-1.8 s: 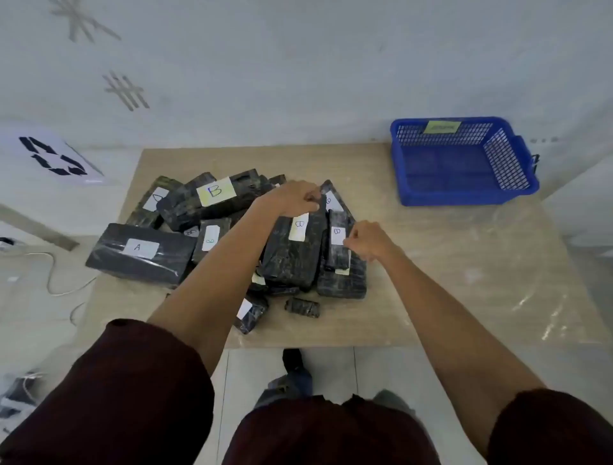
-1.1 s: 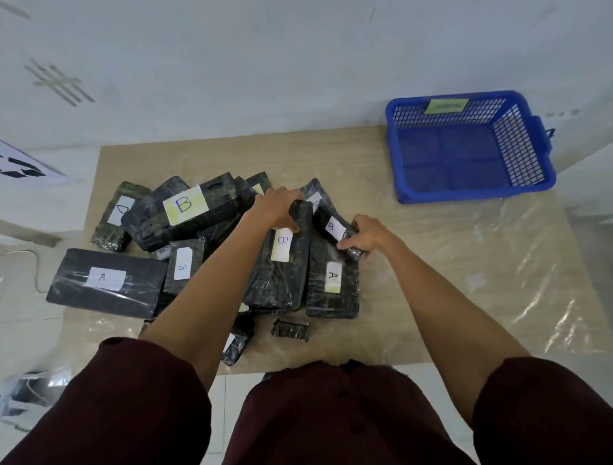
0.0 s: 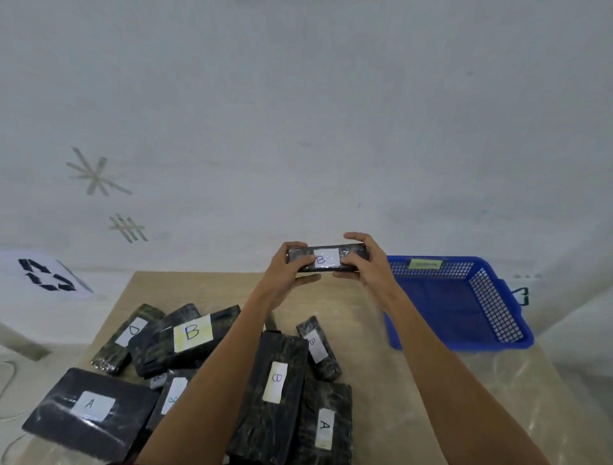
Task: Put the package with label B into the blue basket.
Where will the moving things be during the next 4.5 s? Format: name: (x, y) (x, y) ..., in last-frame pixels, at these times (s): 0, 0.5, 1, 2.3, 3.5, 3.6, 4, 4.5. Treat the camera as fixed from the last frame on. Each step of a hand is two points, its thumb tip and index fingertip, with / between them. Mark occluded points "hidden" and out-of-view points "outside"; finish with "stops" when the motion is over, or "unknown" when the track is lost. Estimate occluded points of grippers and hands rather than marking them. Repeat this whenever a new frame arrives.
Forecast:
slim black wrapped package with small white B label: (328, 258) (327, 253) (331, 251) (329, 244) (327, 237) (327, 237) (328, 241) (334, 239)
left hand: (315, 259)/(308, 250) (317, 259)/(306, 244) (321, 256)/(310, 242) (313, 240)/(309, 237) (317, 239)/(309, 230) (316, 237)/(308, 225) (320, 241)/(313, 231) (323, 241)/(318, 230)
right hand: (341, 260)/(342, 243) (340, 257)/(343, 242) (343, 255)/(348, 240) (346, 241)/(346, 238) (348, 232)/(346, 224) (347, 235)/(347, 222) (346, 239)/(347, 230) (349, 241)/(354, 228)

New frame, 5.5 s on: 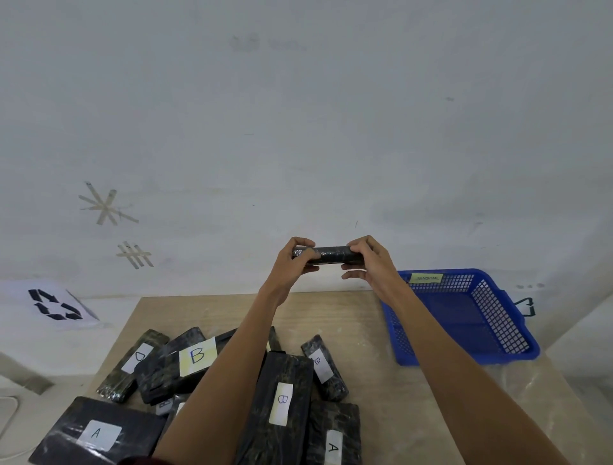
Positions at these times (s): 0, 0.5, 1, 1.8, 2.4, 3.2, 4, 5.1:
left hand: (317, 254)/(315, 248) (318, 250)/(314, 249) (311, 251)/(310, 250) (335, 244)/(325, 242) (326, 244)/(341, 243) (323, 247)/(339, 246) (306, 238)/(306, 237) (311, 258)/(320, 255)
right hand: (351, 247)/(348, 250) (350, 248)/(349, 248) (348, 243)/(348, 244) (341, 262)/(347, 247) (338, 269)/(336, 250) (330, 271)/(342, 267) (341, 251)/(344, 246) (341, 250)/(329, 245)

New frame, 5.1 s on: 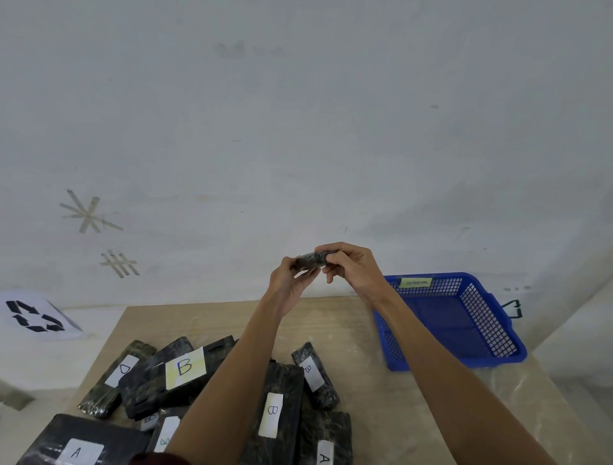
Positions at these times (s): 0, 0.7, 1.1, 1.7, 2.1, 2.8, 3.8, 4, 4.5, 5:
slim black wrapped package with small white B label: (312, 260) (316, 257) (315, 267) (323, 271) (374, 276) (413, 301) (398, 303) (398, 303) stops
left hand: (300, 265)/(309, 262) (296, 257)/(285, 246) (300, 269)/(292, 254) (309, 274)/(298, 260) (359, 276)/(348, 266) (375, 310)/(367, 304) (376, 310)/(369, 303) (377, 310)/(369, 303) (350, 315)/(348, 310) (289, 341)/(297, 339)
right hand: (329, 258)/(317, 252) (348, 266)/(336, 253) (332, 270)/(332, 257) (339, 278)/(340, 259) (396, 280)/(396, 267) (430, 302)/(436, 294) (410, 308)/(421, 301) (410, 306)/(422, 302) (395, 288)/(397, 296) (328, 353)/(331, 357)

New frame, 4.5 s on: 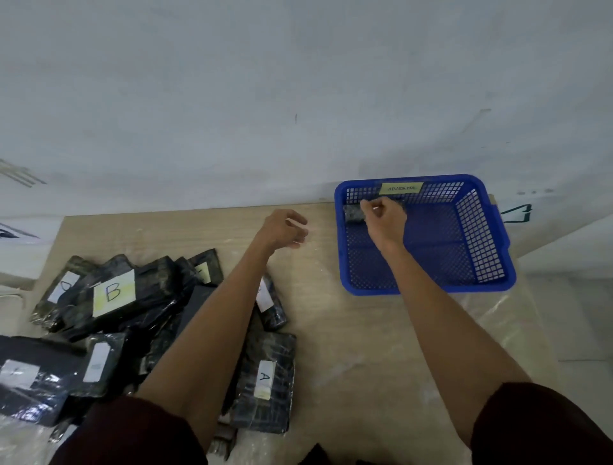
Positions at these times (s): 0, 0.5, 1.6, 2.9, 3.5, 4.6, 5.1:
black wrapped package with wide white B label: (267, 298) (267, 298) (271, 240) (269, 224) (271, 204) (272, 201) (276, 201)
left hand: (303, 235)/(303, 228) (233, 262)/(245, 258) (259, 244)/(253, 227) (254, 229)/(247, 203) (251, 198)/(244, 194) (248, 191)/(240, 178) (254, 198)/(248, 185)
right hand: (365, 200)/(367, 210) (277, 275)/(281, 280) (290, 241)/(296, 223) (295, 202)/(296, 202) (294, 192)/(297, 187) (291, 191)/(303, 169) (295, 195)/(304, 177)

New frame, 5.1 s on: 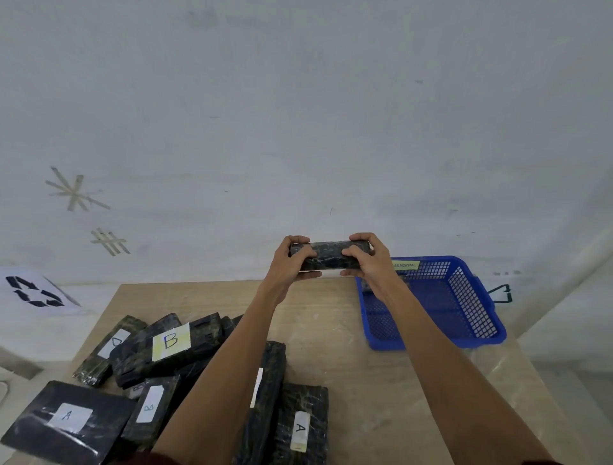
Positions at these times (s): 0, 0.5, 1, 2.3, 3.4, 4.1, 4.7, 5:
black wrapped package with wide white B label: (329, 255) (329, 255) (327, 253) (328, 252) (341, 254) (339, 246) (328, 237) (327, 240)
left hand: (315, 253)/(309, 246) (316, 254)/(308, 242) (316, 262)/(311, 244) (315, 244)/(307, 248) (331, 244)/(342, 241) (319, 233)/(332, 233) (300, 228)/(301, 235) (297, 235)/(302, 242)
right hand: (342, 252)/(347, 241) (342, 251)/(350, 234) (349, 241)/(343, 247) (344, 245)/(347, 244) (339, 281)/(350, 263) (342, 272)/(354, 255) (344, 225)/(352, 224) (351, 223)/(336, 230)

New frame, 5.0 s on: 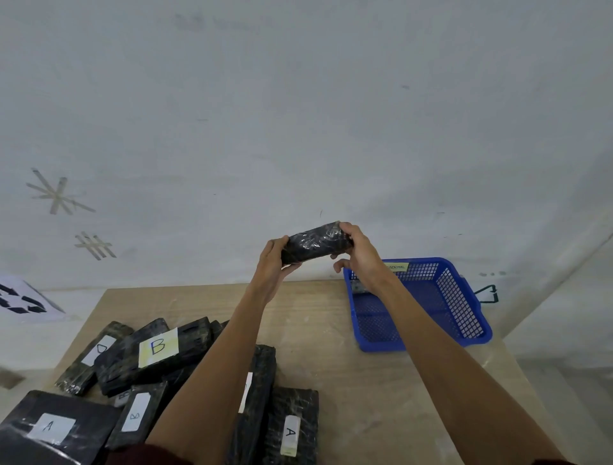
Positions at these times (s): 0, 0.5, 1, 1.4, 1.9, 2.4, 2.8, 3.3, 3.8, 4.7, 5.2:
black wrapped package with wide white B label: (316, 244) (314, 254) (315, 253) (320, 253) (328, 263) (371, 281) (390, 301) (379, 302) stops
left hand: (287, 238)/(291, 245) (287, 253)/(294, 253) (289, 255)/(296, 255) (291, 248)/(295, 245) (302, 271)/(300, 253) (343, 285)/(339, 272) (348, 299)/(339, 294) (354, 304)/(350, 299) (355, 303)/(350, 299) (351, 308)/(349, 301) (348, 310)/(347, 302)
right hand: (340, 226)/(325, 233) (338, 245)/(327, 233) (336, 247)/(328, 239) (339, 237)/(334, 239) (345, 267)/(351, 248) (390, 284)/(397, 276) (409, 302)/(416, 293) (397, 303)/(404, 299) (392, 304)/(403, 301) (392, 308)/(409, 306) (384, 307)/(406, 305)

